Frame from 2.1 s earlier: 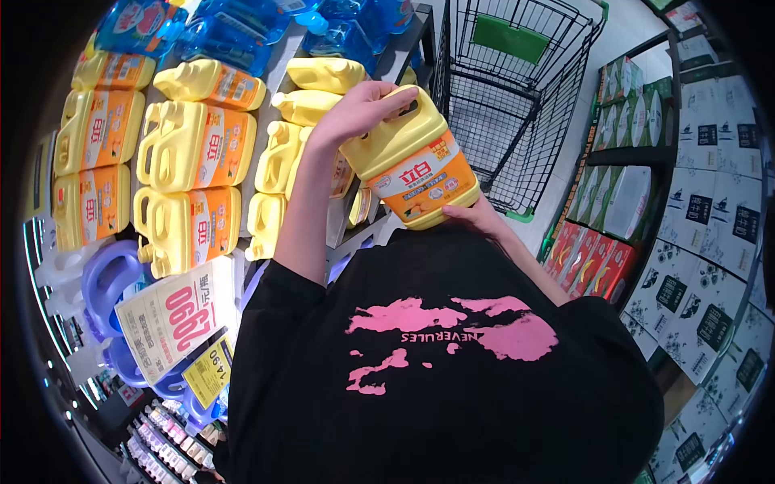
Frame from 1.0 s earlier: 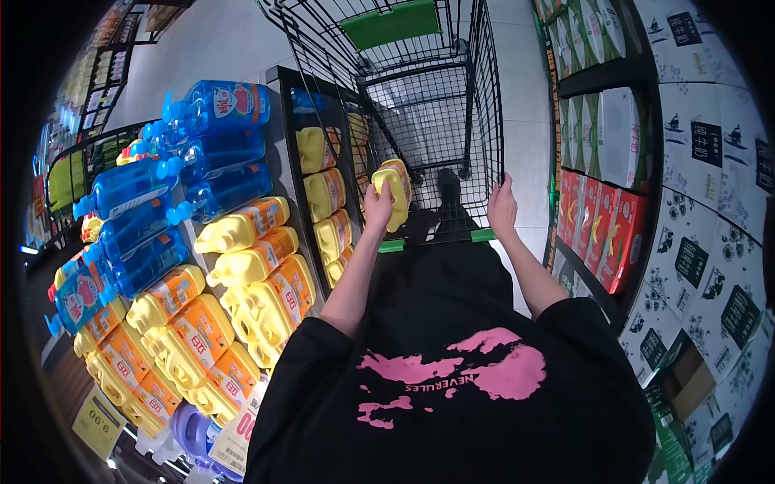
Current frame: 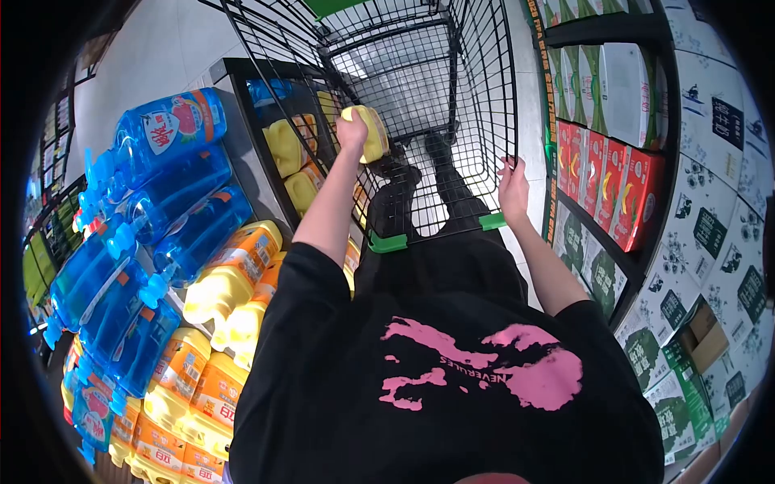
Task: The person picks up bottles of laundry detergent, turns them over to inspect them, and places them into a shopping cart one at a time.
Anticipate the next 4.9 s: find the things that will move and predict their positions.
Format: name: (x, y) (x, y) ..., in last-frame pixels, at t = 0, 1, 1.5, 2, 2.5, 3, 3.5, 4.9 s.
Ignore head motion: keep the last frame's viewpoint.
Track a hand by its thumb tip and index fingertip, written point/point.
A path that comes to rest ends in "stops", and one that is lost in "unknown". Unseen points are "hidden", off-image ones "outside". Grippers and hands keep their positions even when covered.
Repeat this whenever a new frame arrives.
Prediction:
yellow detergent jug with orange label: (366, 133) (328, 55) stops
yellow detergent jug with orange label: (295, 340) (295, 340) (295, 340) (295, 340) (295, 340) (290, 346) (337, 364) (429, 162)
left hand: (356, 110)/(347, 120) (396, 204)/(389, 193) (397, 254)/(394, 250) (368, 326)/(368, 319) (306, 401)/(288, 407) (297, 398)/(282, 398) (343, 415)/(322, 412) (338, 196)/(314, 192)
right hand: (506, 167)/(512, 158) (503, 172)/(507, 163) (502, 175)/(504, 167) (498, 180)/(511, 163) (484, 238)/(505, 207) (475, 248)/(490, 221) (412, 333)/(414, 325) (424, 180)/(425, 182)

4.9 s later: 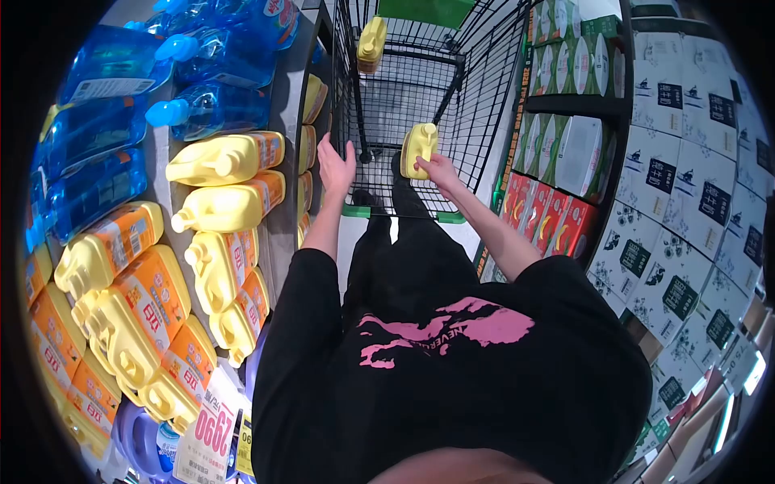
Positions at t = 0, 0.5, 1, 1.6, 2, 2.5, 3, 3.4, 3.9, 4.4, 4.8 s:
yellow detergent jug with orange label: (419, 150) (404, 126) (396, 101) (391, 68) (391, 53) (387, 46) stops
right hand: (417, 157)/(415, 161) (404, 131)/(402, 132) (393, 103)/(393, 105) (388, 65)/(389, 67) (387, 47)/(388, 52) (382, 38)/(384, 40) (406, 68)/(403, 71) (417, 205)/(425, 207) (412, 216)/(418, 211) (410, 212)/(415, 209) (404, 211)/(407, 207)

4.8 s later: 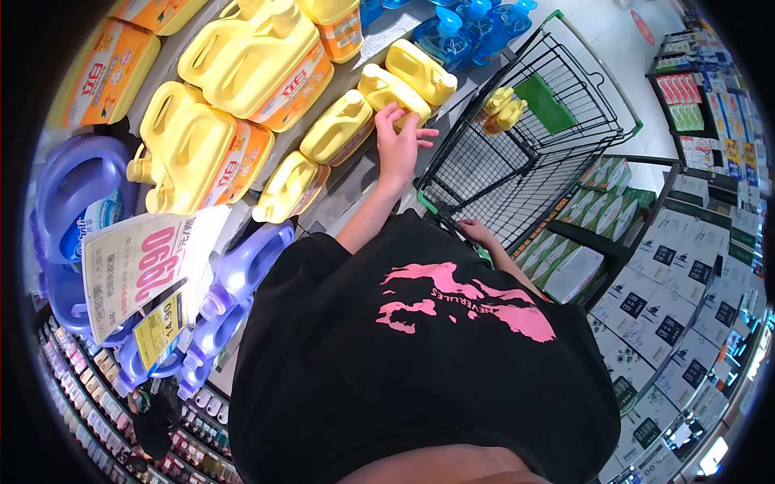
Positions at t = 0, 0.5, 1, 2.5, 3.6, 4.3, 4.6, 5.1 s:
yellow detergent jug with orange label: (394, 97) (390, 96) (393, 103) (492, 205) (486, 186) (497, 152) (498, 147) (506, 139)
left hand: (413, 113)/(404, 108) (396, 84)/(414, 94) (420, 99)/(424, 104) (518, 216)/(509, 223) (415, 218)/(407, 222) (412, 220)/(407, 225) (406, 220)/(402, 224) (403, 220)/(400, 224)
right hand: (457, 223)/(457, 224) (464, 226)/(461, 227) (466, 230)/(463, 232) (517, 210)/(504, 218) (497, 183)/(493, 183) (511, 148)/(506, 150) (511, 143)/(506, 146) (486, 190)/(484, 193)

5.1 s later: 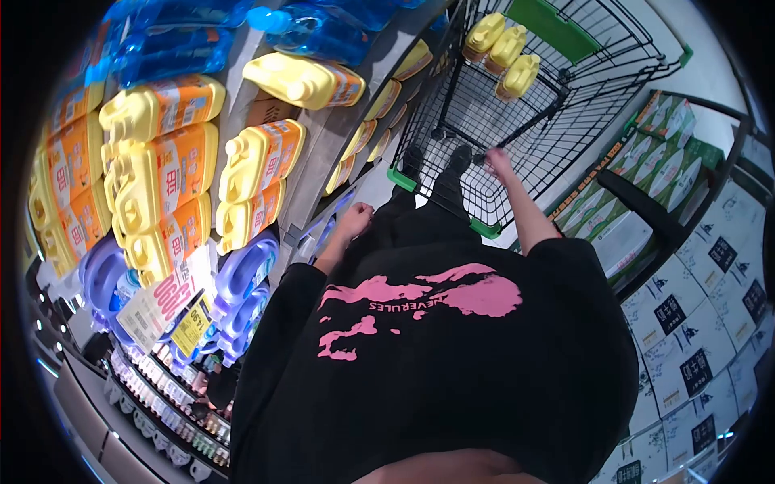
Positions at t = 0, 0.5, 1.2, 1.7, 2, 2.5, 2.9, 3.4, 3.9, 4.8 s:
yellow detergent jug with orange label: (304, 82) (304, 82) (304, 82) (302, 81) (310, 74) (324, 131) (397, 185) (482, 301) (498, 291) (548, 299)
left hand: (371, 209)/(372, 212) (361, 203)/(363, 205) (337, 213)/(340, 215) (327, 228)/(333, 229) (328, 226)/(335, 227) (342, 211)/(346, 213) (342, 211)/(380, 214) (389, 330)/(438, 331) (411, 330)/(437, 284) (424, 352)/(457, 298)
right hand: (486, 152)/(485, 154) (465, 187)/(465, 189) (248, 134)/(241, 123) (244, 101)/(242, 75) (249, 93)/(253, 69) (244, 167)/(288, 144) (249, 317)/(298, 319) outside outside outside

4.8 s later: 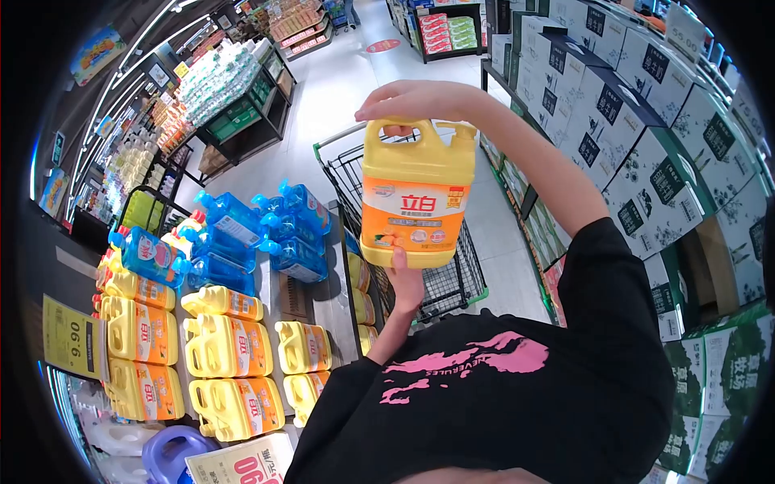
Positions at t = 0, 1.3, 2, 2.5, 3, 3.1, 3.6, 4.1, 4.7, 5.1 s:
yellow detergent jug with orange label: (415, 194) (395, 224) (374, 239) (352, 254) (379, 250) (388, 253) (427, 261) (442, 264) (440, 251) (431, 234)
left hand: (396, 248)/(388, 227) (387, 253)/(428, 239) (366, 264)/(406, 255) (351, 277)/(387, 269) (364, 273)/(394, 262) (374, 270)/(400, 263) (387, 314)/(390, 320) (389, 368)/(394, 375) (400, 353)/(404, 360) (401, 352)/(405, 359)
right hand: (362, 121)/(386, 132) (369, 163)/(356, 162) (358, 178)/(343, 172) (336, 197)/(323, 193) (377, 197)/(369, 195) (388, 210)/(385, 200) (425, 254)/(427, 242) (440, 256)/(444, 251) (435, 241)/(444, 237) (431, 240)/(438, 224)

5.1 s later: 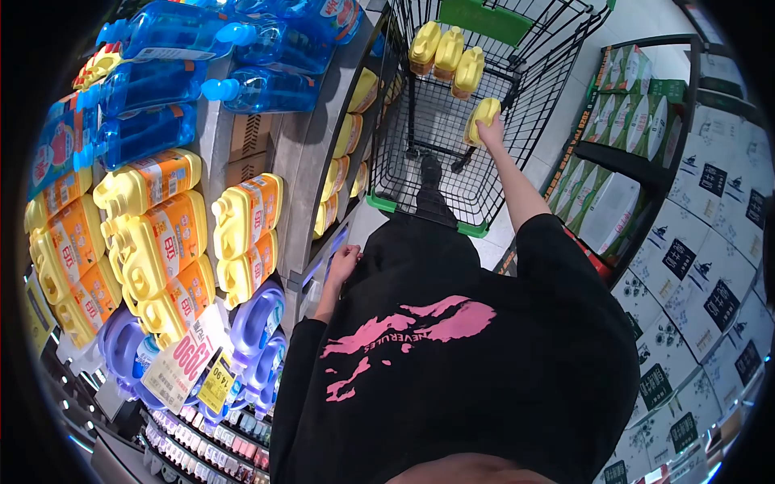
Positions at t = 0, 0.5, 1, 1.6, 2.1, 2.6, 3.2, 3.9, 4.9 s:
yellow detergent jug with orange label: (483, 122) (480, 87) stops
yellow detergent jug with orange label: (247, 214) (247, 214) (247, 214) (247, 214) (243, 219) (271, 241) (289, 285) (281, 282) (300, 268)
left hand: (358, 246)/(358, 251) (352, 245)/(354, 247) (335, 258)/(339, 259) (315, 278)/(322, 275) (309, 273)/(316, 269) (312, 272)/(318, 266) (275, 300)/(300, 300) (265, 331)/(296, 332) (278, 324)/(310, 319)
right hand: (477, 121)/(500, 110) (464, 175)/(466, 170) (434, 204)/(435, 200) (252, 263)/(246, 250) (207, 259)/(212, 254) (234, 288)/(253, 281) (200, 375)/(226, 369) (170, 323)/(153, 319) (168, 290)/(190, 283)

